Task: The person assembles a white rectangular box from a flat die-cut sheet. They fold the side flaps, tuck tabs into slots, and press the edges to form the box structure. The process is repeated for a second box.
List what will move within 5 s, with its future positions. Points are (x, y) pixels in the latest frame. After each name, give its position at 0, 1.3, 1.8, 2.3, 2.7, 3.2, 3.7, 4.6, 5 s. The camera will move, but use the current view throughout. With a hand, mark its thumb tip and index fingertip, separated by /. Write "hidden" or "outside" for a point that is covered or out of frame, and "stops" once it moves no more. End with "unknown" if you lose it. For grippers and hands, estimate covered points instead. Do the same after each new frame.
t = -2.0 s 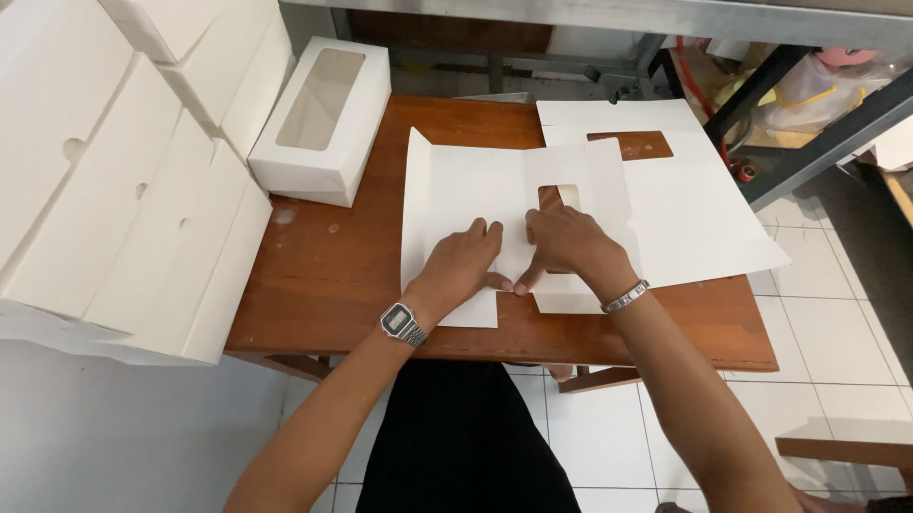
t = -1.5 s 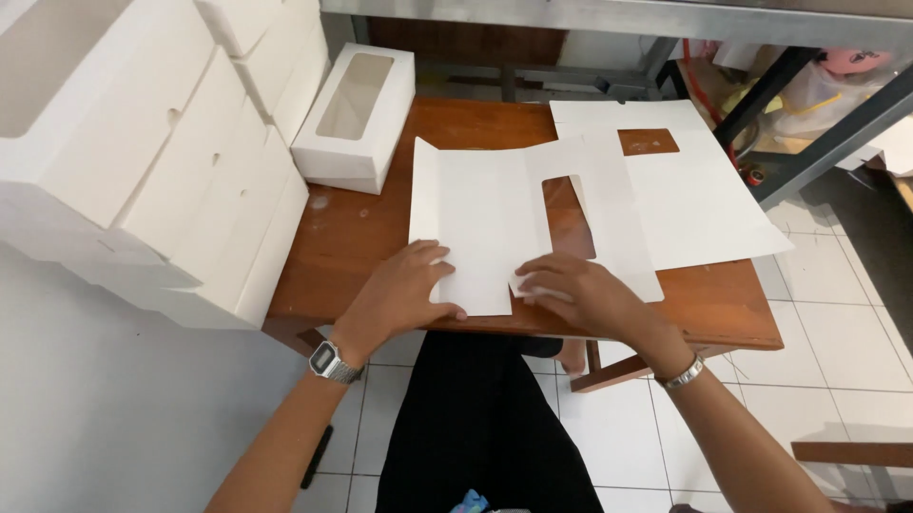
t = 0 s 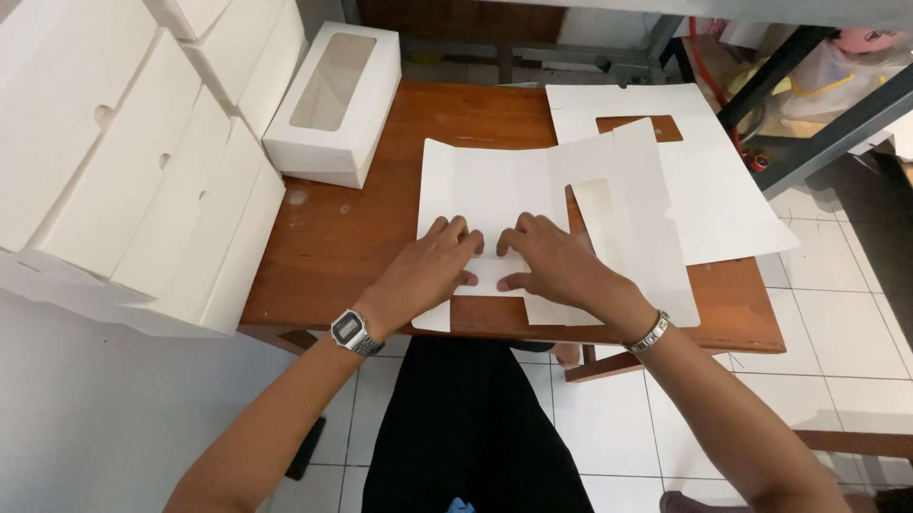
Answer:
white die-cut box sheet with window: (549, 228) (577, 207) (576, 207) (579, 204) (580, 203) (582, 222) (557, 206) (510, 211) (510, 209)
left hand: (472, 283)/(473, 258) (479, 315)/(470, 305) (472, 275)/(473, 249) (480, 295)/(467, 254) (482, 297)/(472, 245) (478, 223)/(485, 218) (524, 312)/(516, 273) (582, 300)/(582, 291) (573, 304)/(592, 300)
right hand: (503, 290)/(500, 260) (492, 336)/(516, 302) (481, 276)/(490, 261) (491, 289)/(504, 258) (498, 298)/(496, 259) (656, 346)/(646, 347) (611, 372)/(619, 312) (604, 303)/(602, 280) (604, 299)/(599, 282)

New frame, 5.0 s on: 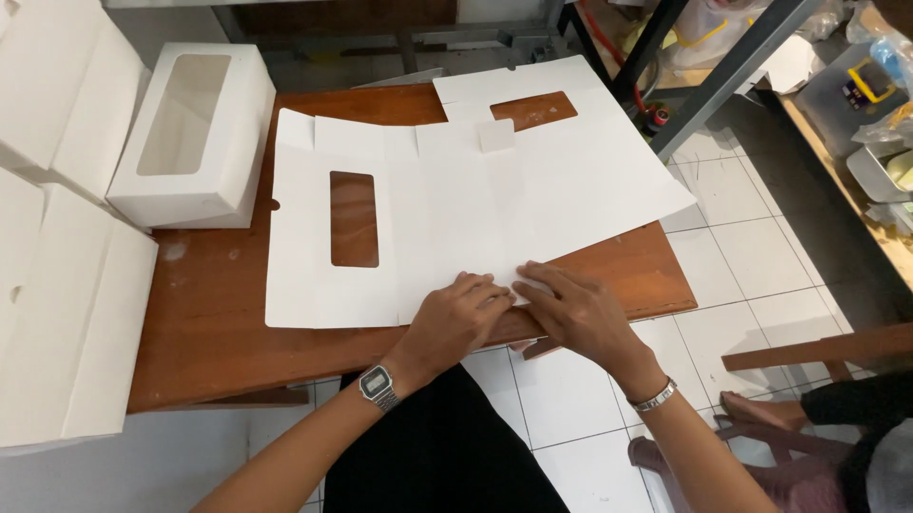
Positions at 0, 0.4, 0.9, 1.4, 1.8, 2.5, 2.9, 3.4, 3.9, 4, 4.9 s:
left hand: (493, 309)/(510, 301) (492, 306)/(511, 302) (498, 310)/(509, 302) (516, 296)/(505, 278) (494, 288)/(495, 285) (508, 299)/(502, 282) (502, 299)/(497, 288) (516, 274)/(511, 274) (516, 263)/(512, 238) (520, 271)/(511, 246) (446, 384)/(438, 306)
right hand: (516, 303)/(507, 286) (508, 330)/(508, 289) (522, 300)/(507, 285) (544, 282)/(531, 277) (541, 294)/(532, 283) (543, 293)/(533, 280) (547, 295)/(543, 281) (541, 272)/(527, 254) (534, 267)/(540, 233) (537, 270)/(541, 239) (465, 376)/(475, 314)

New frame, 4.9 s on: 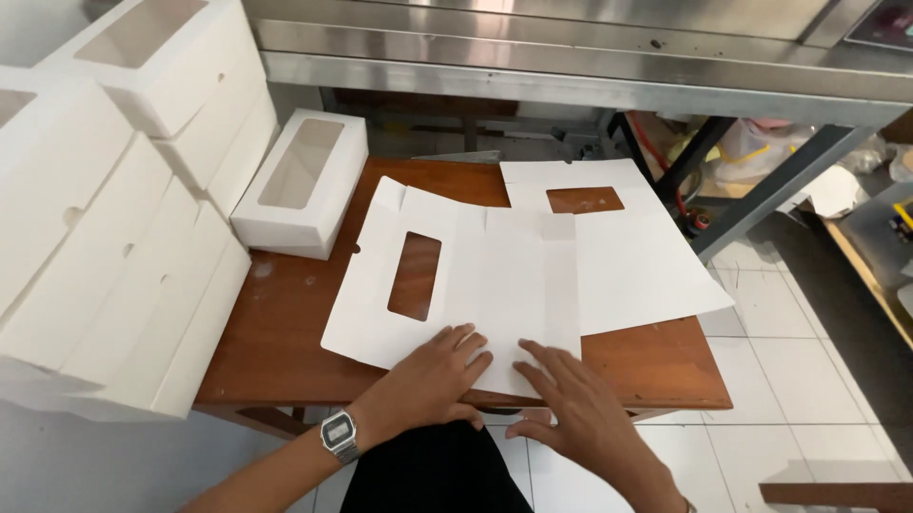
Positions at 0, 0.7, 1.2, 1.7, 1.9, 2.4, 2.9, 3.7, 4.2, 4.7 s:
white die-cut box sheet with window: (464, 288) (458, 297) (467, 292) (467, 291) (464, 288) (462, 285) (467, 282) (463, 296) (453, 310) (457, 302)
left hand: (483, 430)/(486, 354) (468, 386)/(462, 380) (471, 381)/(478, 379) (475, 392)/(489, 364) (488, 369)/(484, 383) (502, 338)/(503, 315) (506, 351)/(499, 301) (457, 403)/(460, 364) (451, 407)/(446, 384) (457, 378)/(443, 360)
right hand: (505, 424)/(522, 367) (489, 394)/(487, 371) (493, 377)/(488, 372) (546, 387)/(523, 358) (551, 376)/(531, 366) (532, 346)/(529, 322) (532, 345)/(528, 305) (483, 415)/(498, 373) (471, 400)/(471, 383) (473, 376)/(470, 356)

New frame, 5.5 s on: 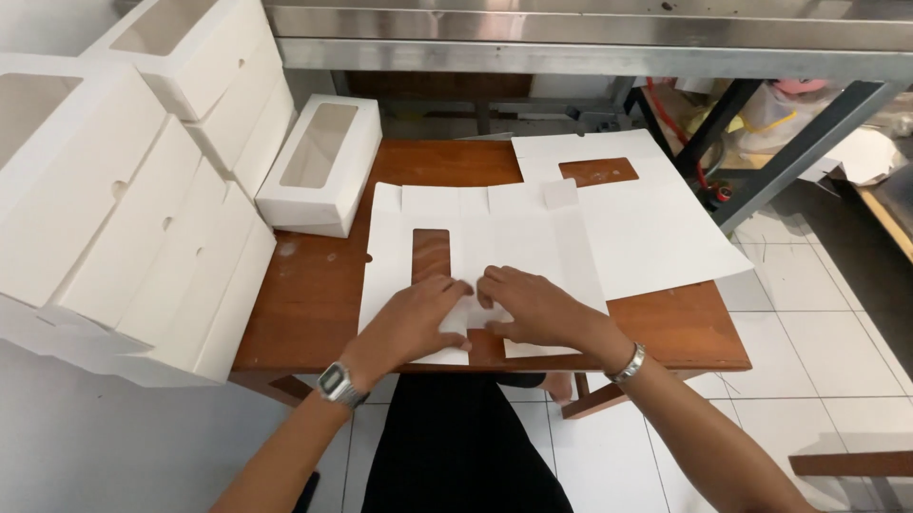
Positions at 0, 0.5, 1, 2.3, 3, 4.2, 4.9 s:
white die-cut box sheet with window: (481, 268) (500, 258) (495, 264) (506, 259) (510, 261) (507, 262) (515, 260)
left hand: (469, 344)/(467, 297) (456, 374)/(456, 340) (434, 319)/(428, 318) (448, 315)/(442, 294) (424, 383)/(420, 343) (410, 333)/(402, 298) (440, 343)/(442, 341)
right hand: (490, 327)/(489, 305) (486, 379)/(481, 332) (482, 327)/(470, 310) (465, 318)/(466, 286) (437, 385)/(438, 338) (420, 331)/(420, 301) (511, 368)/(500, 347)

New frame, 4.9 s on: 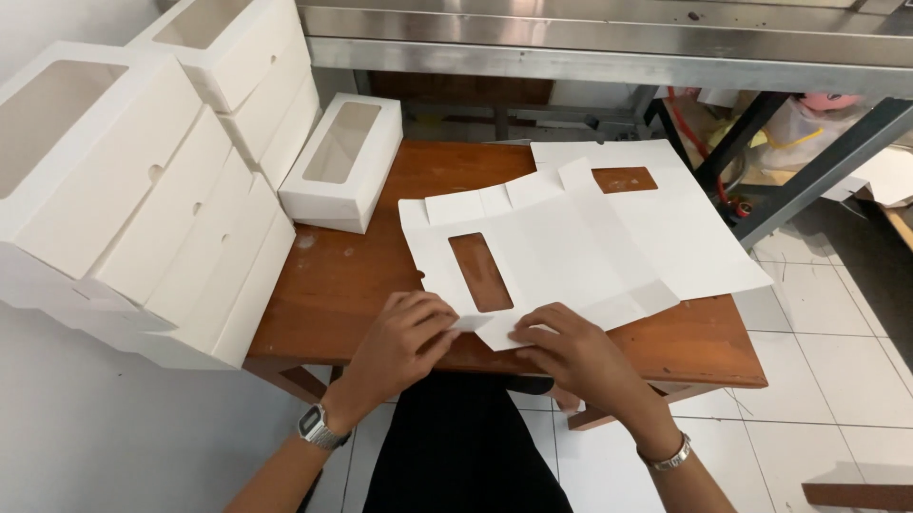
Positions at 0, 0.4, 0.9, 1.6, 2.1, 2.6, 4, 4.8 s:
white die-cut box sheet with window: (534, 254) (522, 239) (549, 228) (585, 227) (537, 240) (504, 238) (490, 235) (483, 232)
left hand: (455, 332)/(457, 330) (423, 248)/(422, 241) (565, 314)/(576, 306) (592, 254)/(596, 250) (560, 280)/(556, 266) (545, 281)/(538, 279) (542, 278)/(539, 282) (551, 274)/(550, 286)
right hand: (524, 361)/(515, 340) (629, 329)/(610, 313) (637, 280)/(628, 278) (586, 313)/(634, 275) (613, 289)/(616, 278) (585, 287)/(580, 278) (579, 280)/(562, 273) (573, 272)/(570, 273)

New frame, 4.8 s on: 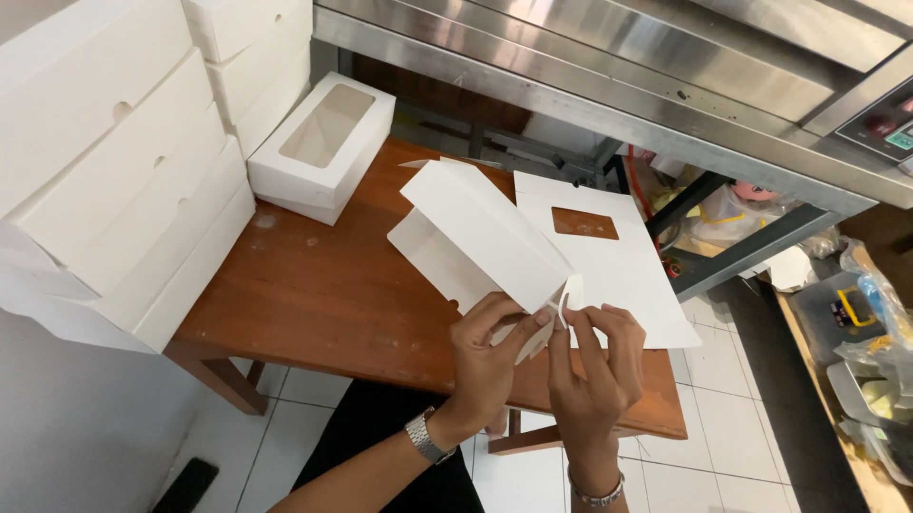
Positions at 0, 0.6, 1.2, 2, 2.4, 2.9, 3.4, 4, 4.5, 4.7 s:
white die-cut box sheet with window: (485, 256) (486, 256) (474, 263) (454, 279) (466, 285) (464, 287) (472, 278) (596, 306) (609, 320) (628, 357)
left hand: (547, 313)/(543, 324) (540, 304)/(538, 305) (538, 306)/(538, 305) (544, 306)/(547, 297) (559, 308)/(563, 305) (564, 311)/(565, 306) (595, 347)/(588, 322) (505, 353)/(508, 361) (500, 356)/(506, 332) (498, 355)/(510, 329)
right hand: (567, 314)/(566, 315) (559, 307)/(556, 307) (553, 305)/(555, 303) (565, 310)/(567, 309) (571, 310)/(573, 313) (577, 315)/(576, 314) (587, 360)/(575, 344) (560, 385)/(546, 367) (509, 372)/(496, 355) (495, 356)/(490, 349)

